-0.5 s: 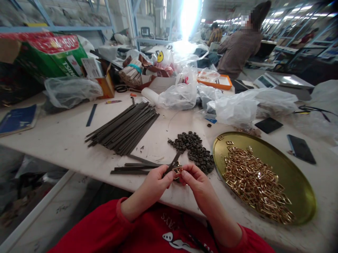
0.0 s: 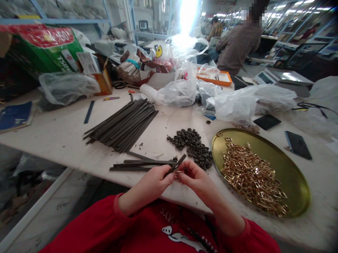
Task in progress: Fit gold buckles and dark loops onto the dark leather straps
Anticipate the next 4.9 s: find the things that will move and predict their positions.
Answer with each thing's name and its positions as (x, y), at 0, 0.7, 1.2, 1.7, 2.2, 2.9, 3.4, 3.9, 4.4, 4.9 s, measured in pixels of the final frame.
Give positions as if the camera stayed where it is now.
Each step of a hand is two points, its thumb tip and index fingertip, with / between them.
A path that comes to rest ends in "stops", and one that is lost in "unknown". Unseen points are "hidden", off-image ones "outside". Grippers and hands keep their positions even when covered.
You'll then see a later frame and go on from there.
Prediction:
dark leather strap: (170, 171) (172, 174) (172, 174) (171, 172) (169, 169) (172, 173) (172, 175) (169, 178) (170, 184) (170, 184)
gold buckle: (178, 172) (180, 180) (179, 184) (176, 178) (175, 178) (180, 174) (184, 167) (175, 179) (174, 183) (174, 185)
left hand: (175, 173)/(174, 179) (176, 178)/(175, 184) (175, 179)/(176, 184) (174, 175)/(170, 181) (175, 173)/(171, 180) (178, 176)/(177, 182) (170, 180)/(171, 187) (175, 181)/(175, 186) (175, 185)/(173, 193) (176, 186)/(172, 196)
right hand: (177, 173)/(180, 171) (177, 184)/(178, 178) (177, 185)/(175, 181) (177, 183)/(175, 180) (178, 180)/(178, 182) (182, 174)/(185, 173) (187, 168)/(186, 162) (176, 176)/(176, 178) (177, 181)/(176, 186) (178, 186)/(178, 186)

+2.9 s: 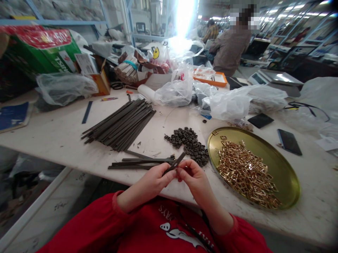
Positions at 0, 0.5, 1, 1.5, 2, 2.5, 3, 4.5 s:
dark leather strap: (169, 169) (168, 171) (166, 174) (166, 179) (167, 180) (166, 184) (168, 188) (168, 177)
gold buckle: (176, 170) (180, 164) (171, 175) (171, 178) (171, 180) (169, 183) (171, 187) hidden
left hand: (174, 172)/(173, 178) (167, 176)/(168, 183) (171, 177)/(172, 182) (171, 180)/(169, 188) (173, 181)/(169, 191) (170, 184)/(169, 194) (171, 188)/(170, 199) (168, 180)/(170, 184)
right hand: (178, 169)/(181, 169) (182, 164)/(182, 158) (172, 172)/(173, 174) (173, 177)/(173, 181) (174, 181)/(175, 182) (170, 192)/(170, 190) (174, 188)/(174, 191) (173, 173)/(172, 168)

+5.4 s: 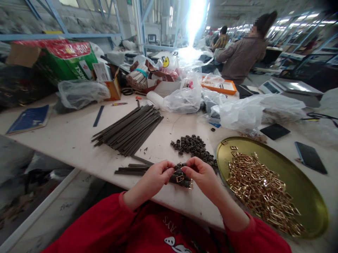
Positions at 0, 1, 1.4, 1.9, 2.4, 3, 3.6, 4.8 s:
dark leather strap: (175, 169) (175, 174) (172, 178) (173, 186) (172, 184) (173, 193) (173, 201) (172, 203)
gold buckle: (179, 167) (177, 175) (178, 177) (179, 180) (176, 183) (178, 190) (182, 201) hidden
left hand: (174, 170)/(175, 173) (174, 176)/(177, 180) (182, 180)/(182, 176) (174, 191)/(181, 174) (173, 189)/(178, 171) (173, 190)/(178, 169) (172, 201)/(178, 176) (170, 205)/(180, 186)
right hand: (183, 168)/(187, 171) (179, 177)/(177, 175) (184, 176)/(177, 177) (180, 184)/(181, 174) (178, 187)/(180, 187) (181, 188)/(173, 190) (174, 206)/(175, 201) (178, 203)/(169, 194)

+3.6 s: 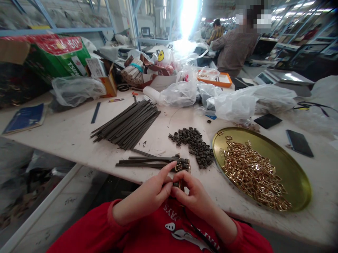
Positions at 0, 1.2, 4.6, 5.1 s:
bunch of buckled dark straps: (153, 162) (153, 162) (56, 199) (50, 207)
left hand: (171, 184)/(176, 163) (169, 188)/(178, 172) (52, 194)/(51, 193) unknown
right hand: (173, 190)/(173, 185) (177, 187)/(168, 180) unknown

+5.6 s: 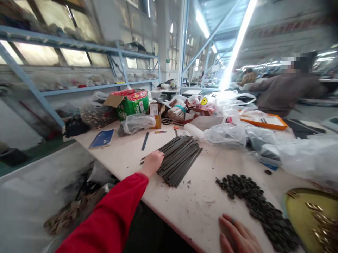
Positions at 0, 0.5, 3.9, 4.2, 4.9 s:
dark leather strap: hidden (192, 170) hidden outside (252, 250)
small dark loop: hidden hidden hidden outside (263, 241)
left hand: (163, 158)/(162, 159) (192, 169)/(191, 167) unknown
right hand: (225, 236)/(221, 220) (253, 226)/(245, 209) unknown

